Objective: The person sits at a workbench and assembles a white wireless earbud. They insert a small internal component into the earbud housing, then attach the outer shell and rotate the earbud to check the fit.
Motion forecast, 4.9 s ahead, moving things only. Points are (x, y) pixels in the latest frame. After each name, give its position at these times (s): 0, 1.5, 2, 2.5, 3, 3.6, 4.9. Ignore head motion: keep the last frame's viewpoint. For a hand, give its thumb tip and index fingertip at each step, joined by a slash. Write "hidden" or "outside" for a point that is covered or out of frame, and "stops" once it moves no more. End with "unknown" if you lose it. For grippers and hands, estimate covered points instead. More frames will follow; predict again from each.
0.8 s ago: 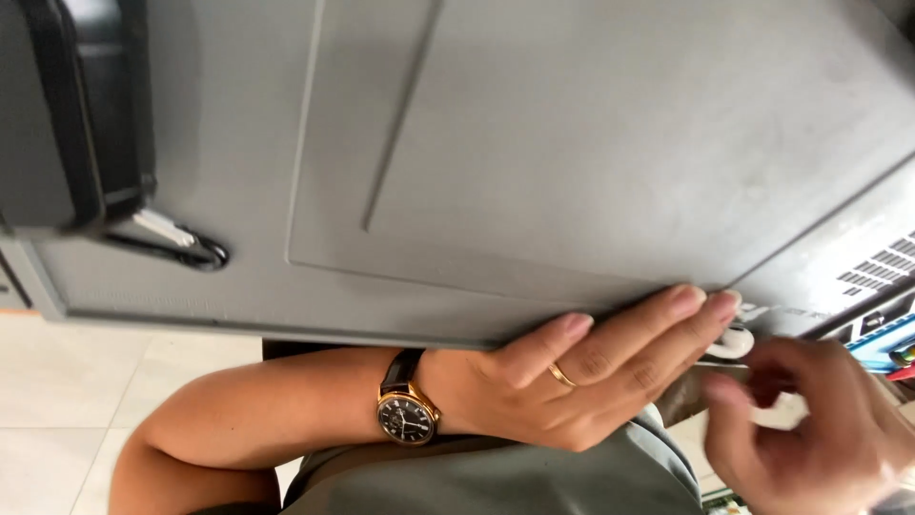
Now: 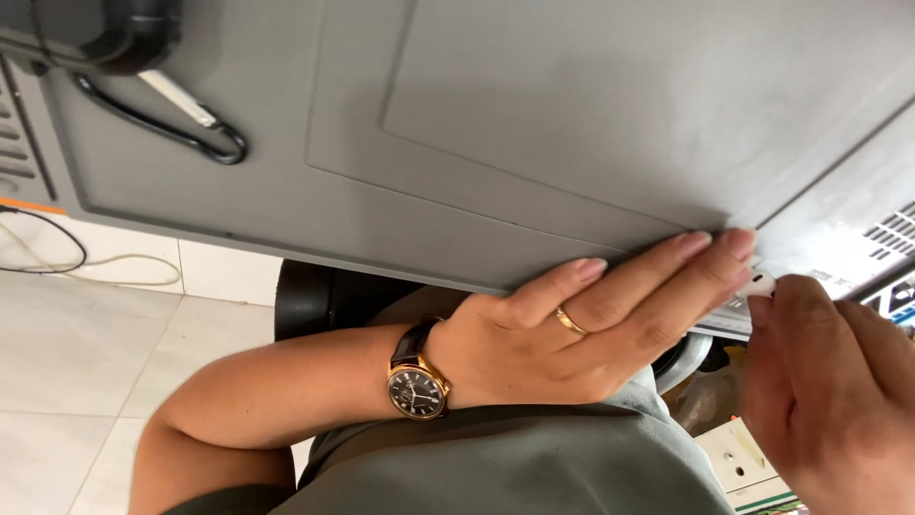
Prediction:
white wireless earbud: (759, 286) outside outside outside outside outside outside
left hand: (748, 287)/(745, 243) (656, 491)/(683, 499) outside (687, 506)/(680, 487) (644, 493)/(650, 497) (618, 449)/(631, 481) outside
right hand: (777, 297)/(780, 316) (672, 500)/outside (687, 504)/outside (686, 497)/(690, 479) (668, 508)/outside (717, 478)/outside outside

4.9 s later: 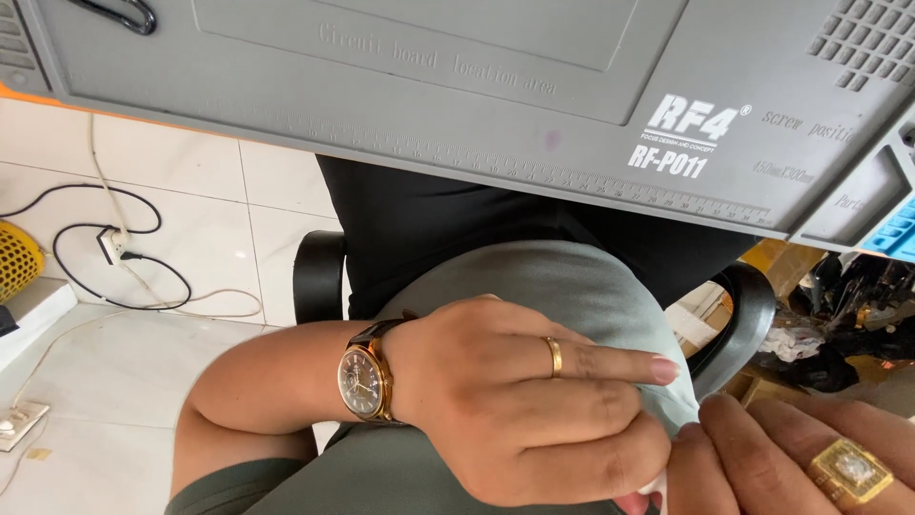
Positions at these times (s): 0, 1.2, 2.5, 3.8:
white wireless earbud: (656, 486) (670, 455) (682, 449) (395, 252)
left hand: (655, 494)/(638, 430) (666, 431)/(686, 408) (676, 449)/(713, 450) (398, 279)/(421, 195)
right hand: (658, 506)/(690, 447) (693, 431)/(715, 386) (666, 419)/(712, 423) (753, 192)/(833, 102)

